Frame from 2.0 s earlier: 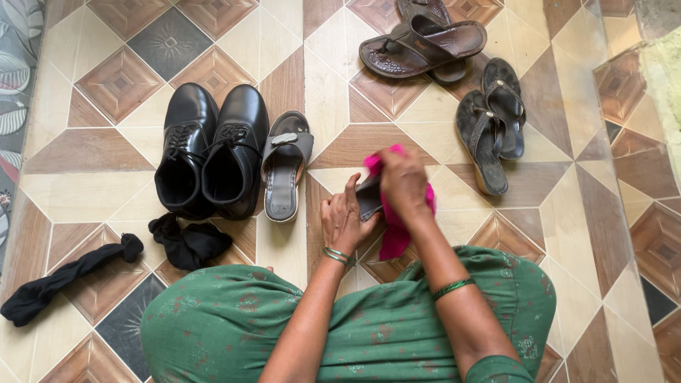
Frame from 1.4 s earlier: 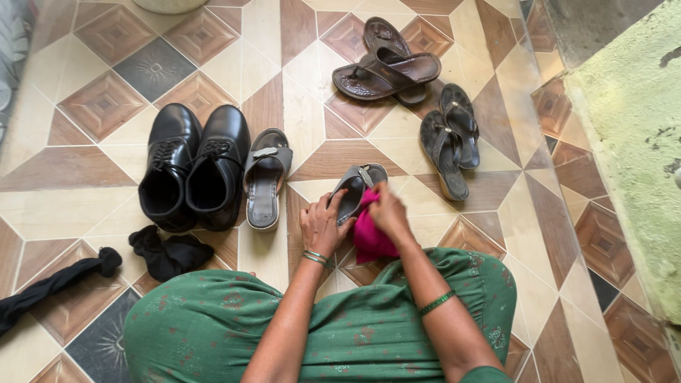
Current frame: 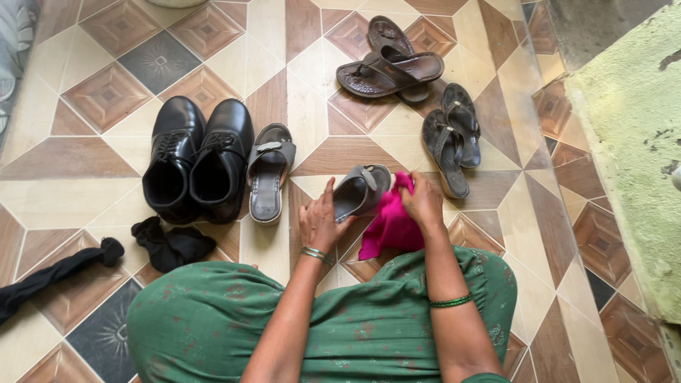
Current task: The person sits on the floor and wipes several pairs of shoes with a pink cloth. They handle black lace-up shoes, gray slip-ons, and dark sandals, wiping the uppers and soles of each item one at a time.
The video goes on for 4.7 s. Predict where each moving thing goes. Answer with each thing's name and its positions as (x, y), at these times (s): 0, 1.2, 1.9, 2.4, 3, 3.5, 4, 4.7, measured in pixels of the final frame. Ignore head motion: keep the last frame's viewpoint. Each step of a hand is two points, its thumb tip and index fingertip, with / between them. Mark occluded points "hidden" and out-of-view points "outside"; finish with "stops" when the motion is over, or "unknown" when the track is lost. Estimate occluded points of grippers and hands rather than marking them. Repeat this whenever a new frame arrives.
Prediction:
gray slip-on wedge sandal: (353, 195) (352, 196) (355, 210) (355, 210) (355, 210) (351, 200) (341, 204) (341, 204)
pink cloth: (390, 221) (379, 218) (394, 221) (394, 221) (394, 221) (394, 221) (398, 207) (396, 223)
left hand: (354, 219)/(331, 177) (358, 220)/(336, 190) (292, 158)/(305, 135) (345, 153)/(347, 138) (355, 188)/(362, 182) (352, 208)/(354, 195) (400, 217)/(403, 197) (395, 201)/(384, 196)
right hand: (400, 186)/(408, 177) (391, 178)/(392, 169) (312, 258)/(291, 217) (286, 312)/(257, 282) (274, 313)/(261, 299) (391, 200)/(411, 194) (409, 192)/(430, 164) (414, 174)/(417, 168)

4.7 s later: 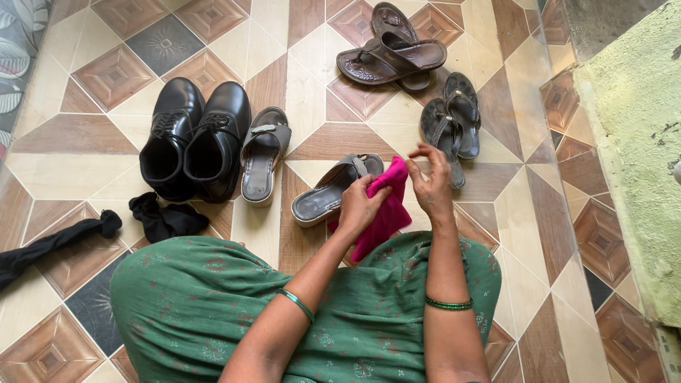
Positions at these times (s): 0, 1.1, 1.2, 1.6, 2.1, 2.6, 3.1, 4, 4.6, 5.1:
gray slip-on wedge sandal: (335, 190) (343, 179) (342, 181) (344, 187) (345, 190) (347, 190) (345, 188) (341, 193) (339, 198) (337, 200)
pink cloth: (384, 207) (361, 215) (364, 210) (361, 233) (372, 218) (371, 218) (369, 219) (366, 229) (363, 220) (370, 217)
left hand: (389, 189)/(380, 184) (357, 190)/(350, 173) (357, 193)/(352, 175) (352, 194)/(347, 186) (364, 204)/(350, 179) (367, 207)/(358, 179) (363, 206)/(355, 175) (359, 210)/(335, 175) (356, 215)/(350, 191) (351, 206)/(350, 193)
right hand: (409, 161)/(413, 156) (361, 193)/(368, 184) (374, 176)/(380, 167) (373, 230)/(373, 213) (381, 189)/(387, 175) (387, 186)/(386, 173) (386, 188)/(387, 173) (387, 193)/(383, 182) (362, 179)/(355, 175) (358, 186)/(343, 182)

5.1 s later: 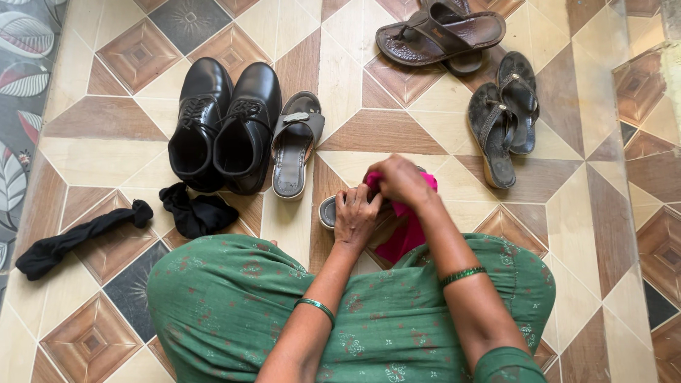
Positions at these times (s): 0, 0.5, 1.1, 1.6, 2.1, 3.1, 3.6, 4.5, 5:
gray slip-on wedge sandal: (367, 198) (371, 195) (373, 191) (376, 191) (374, 196) (374, 181) (378, 178) (382, 174) (382, 174)
pink cloth: (405, 226) (411, 224) (402, 227) (408, 225) (409, 218) (397, 218) (413, 214) (404, 219) (402, 203)
left hand: (381, 203)/(380, 189) (389, 211)/(381, 188) (387, 212)/(376, 182) (374, 220)/(358, 172) (367, 229)/(357, 182) (385, 219)/(377, 190) (382, 230)/(369, 176) (382, 219)/(383, 183) (371, 218)/(375, 174)
right hand: (390, 182)/(373, 176) (402, 172)/(391, 169) (407, 188)/(405, 183) (413, 190)/(417, 173) (416, 163)/(413, 153) (401, 207)/(397, 194) (383, 199)/(381, 178) (411, 187)/(425, 170) (382, 219)/(385, 192)

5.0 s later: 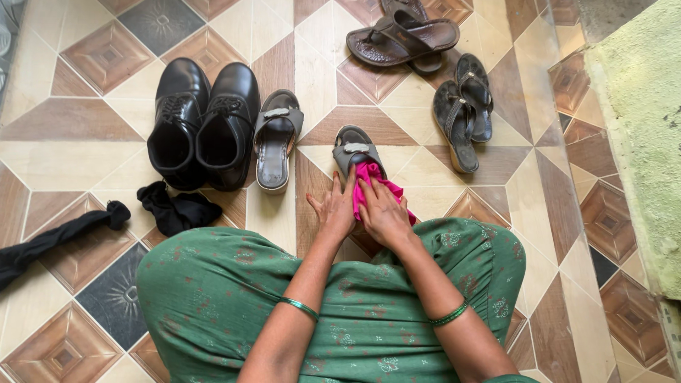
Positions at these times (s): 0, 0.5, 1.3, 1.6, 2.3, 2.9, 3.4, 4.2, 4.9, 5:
gray slip-on wedge sandal: (359, 165) (360, 162) (362, 160) (361, 160) (361, 161) (361, 166) (360, 163) (359, 171) (358, 189) (353, 187)
pink cloth: (378, 189) (393, 181) (393, 189) (391, 191) (375, 184) (384, 197) (386, 202) (381, 212) (370, 216) (383, 210)
left hand: (350, 208)/(352, 165) (361, 209)/(345, 162) (356, 209)/(350, 167) (360, 209)/(355, 168) (375, 217)/(352, 170) (373, 224)/(347, 170) (373, 222)/(351, 165) (374, 222)/(345, 165) (338, 194)/(340, 180) (334, 192)/(336, 177)
right hand: (360, 205)/(362, 180) (364, 185)/(360, 173) (365, 184)/(360, 172) (373, 191)/(370, 172) (368, 179)/(360, 167) (377, 213)/(366, 190) (377, 216)/(366, 189) (391, 233)/(363, 203) (378, 213)/(353, 201) (385, 209)/(362, 195)

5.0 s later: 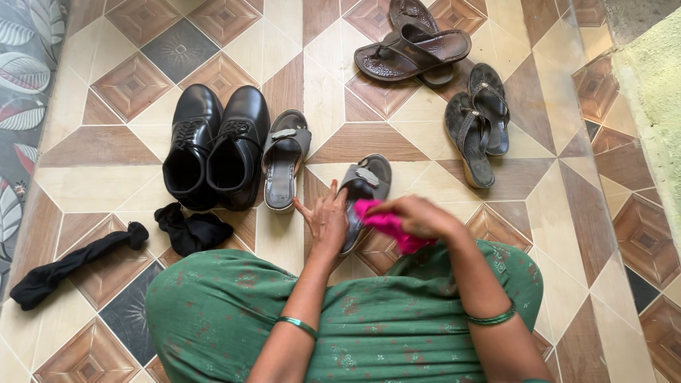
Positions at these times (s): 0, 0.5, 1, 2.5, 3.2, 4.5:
pink cloth: (390, 224) (385, 181) (378, 161) (385, 167) (401, 177) (387, 168)
left hand: (342, 204)/(344, 189) (369, 215)/(357, 190) (370, 219)/(365, 199) (367, 222)/(361, 189) (369, 219)/(361, 189) (371, 207)/(358, 185)
right hand: (392, 223)/(369, 209) (378, 174)/(370, 168) (376, 157)/(369, 143) (385, 163)/(385, 150) (396, 161)/(397, 148) (377, 164)/(382, 147)

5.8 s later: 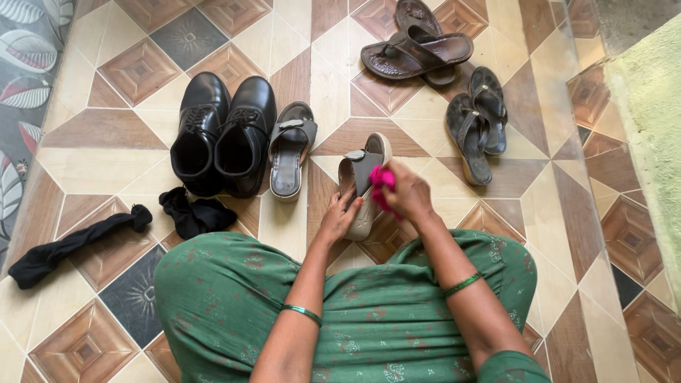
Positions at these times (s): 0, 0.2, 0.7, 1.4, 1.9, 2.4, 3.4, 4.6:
gray slip-on wedge sandal: (363, 183) (361, 180) (362, 182) (363, 178) (361, 180) (360, 179) (364, 184) (351, 195)
pink cloth: (382, 187) (367, 235) (376, 199) (368, 222) (378, 197) (368, 236) (395, 203) (381, 183)
left hand: (359, 201)/(352, 189) (353, 200)/(351, 189) (356, 201)/(353, 190) (356, 198)/(353, 189) (355, 199)/(352, 189) (355, 199)/(351, 189) (352, 187)/(360, 177) (357, 181)/(350, 182)
right hand: (380, 190)/(379, 172) (366, 233)/(358, 214) (378, 199)/(375, 186) (368, 219)/(363, 202) (375, 193)/(376, 181) (368, 234)/(359, 217) (395, 194)/(389, 183) (378, 194)/(372, 181)

